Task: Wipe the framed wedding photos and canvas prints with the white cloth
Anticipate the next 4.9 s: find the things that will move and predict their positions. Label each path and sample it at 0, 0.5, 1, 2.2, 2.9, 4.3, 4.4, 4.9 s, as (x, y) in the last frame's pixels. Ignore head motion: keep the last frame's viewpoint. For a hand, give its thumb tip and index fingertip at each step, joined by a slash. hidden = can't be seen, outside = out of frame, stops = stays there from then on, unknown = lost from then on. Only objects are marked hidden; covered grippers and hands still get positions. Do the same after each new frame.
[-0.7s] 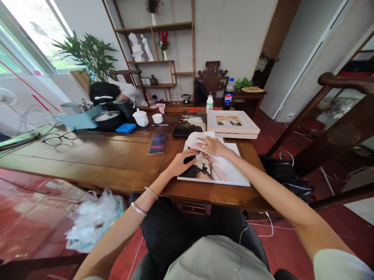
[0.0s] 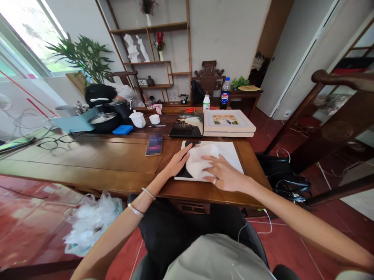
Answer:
white cloth: (203, 160) (227, 149) (215, 178) (220, 157) (215, 176) (213, 149) (212, 155) (213, 170)
left hand: (191, 155)/(193, 145) (193, 159)/(197, 151) (194, 160)/(198, 150) (193, 159)/(198, 151) (193, 159)/(197, 151) (192, 155)/(197, 151) (191, 154)/(196, 150) (195, 160)/(199, 153)
right hand: (206, 177)/(200, 177) (223, 153)/(219, 150) (219, 198)/(212, 197) (217, 165)/(214, 164) (221, 196)/(218, 194) (205, 159)/(201, 156) (204, 168)/(199, 166) (219, 184)/(213, 182)

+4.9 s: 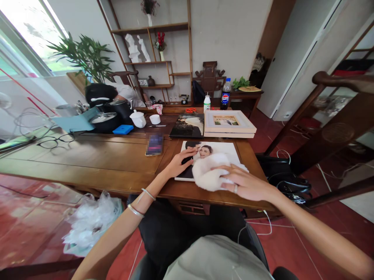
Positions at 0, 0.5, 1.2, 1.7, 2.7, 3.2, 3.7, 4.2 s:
white cloth: (214, 170) (225, 146) (221, 144) (222, 181) (205, 169) (205, 170) (198, 143) (218, 145)
left hand: (195, 160)/(199, 153) (194, 161)/(199, 154) (194, 161)/(199, 155) (195, 161)/(199, 154) (192, 156)/(198, 152) (192, 157)/(198, 155) (193, 160)/(197, 158) (192, 157)/(194, 146)
right hand: (220, 185)/(213, 182) (218, 153)/(215, 150) (216, 148)/(213, 145) (226, 204)/(227, 204) (206, 190)/(201, 186) (212, 185)/(205, 182) (193, 143)/(193, 146) (210, 149)/(207, 148)

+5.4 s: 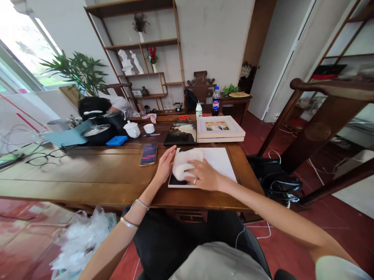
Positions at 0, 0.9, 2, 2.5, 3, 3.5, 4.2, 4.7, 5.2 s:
white cloth: (188, 164) (186, 168) (268, 154) (290, 150) (225, 165) (226, 167) (224, 165) stops
white wedding photo print with yellow stand: (202, 166) (205, 169) (221, 148) (203, 168) (202, 170) (202, 171) (201, 168) stops
left hand: (173, 153)/(175, 147) (164, 151)/(168, 147) (196, 168)/(198, 163) (175, 166)/(178, 167) (177, 164)/(178, 164) (182, 166)/(181, 166) (181, 171)/(174, 167) (173, 161)/(176, 156) (169, 158)/(177, 151)
right hand: (187, 179)/(184, 175) (186, 189)/(175, 182) (246, 143)/(258, 136) (268, 158)/(285, 154) (236, 183)/(220, 180) (231, 186)/(216, 181) (227, 183)/(214, 177) stops

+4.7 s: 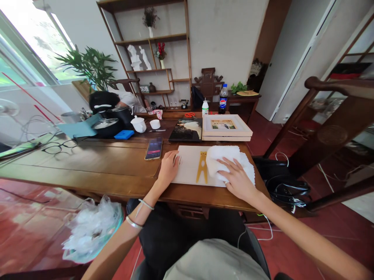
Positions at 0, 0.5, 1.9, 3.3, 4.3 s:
white cloth: (228, 163) (228, 164) (224, 151) (224, 156) (211, 150)
right hand: (230, 181)/(217, 174) (229, 182)/(217, 175) (224, 163)/(215, 160) (226, 171)/(215, 167) (206, 160)/(198, 154)

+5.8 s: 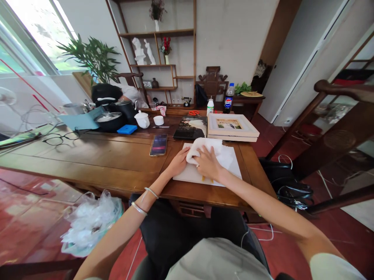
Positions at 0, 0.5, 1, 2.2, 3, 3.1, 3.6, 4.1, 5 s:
white cloth: (206, 151) (213, 159) (203, 145) (233, 162) (232, 158) (234, 170) (230, 151) (236, 181) (220, 167)
right hand: (198, 165)/(193, 160) (207, 174)/(200, 167) (193, 145)/(195, 146) (235, 176)/(224, 173) (230, 171)/(222, 169) (238, 188)/(226, 186) (222, 159)/(218, 157) (238, 203)/(227, 201) (221, 187)/(207, 181)

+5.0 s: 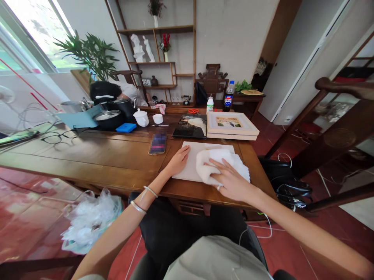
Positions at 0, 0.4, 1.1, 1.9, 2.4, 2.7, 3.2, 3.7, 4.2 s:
white cloth: (219, 166) (214, 151) (212, 146) (204, 145) (212, 163) (205, 145) (223, 149) (236, 177) (233, 154)
right hand: (221, 185)/(206, 180) (210, 165)/(201, 164) (202, 157)/(198, 153) (197, 159)/(194, 156) (205, 180)/(198, 175) (193, 148)/(194, 149) (211, 143)/(212, 147) (250, 195)/(236, 200) (228, 166)/(220, 165)

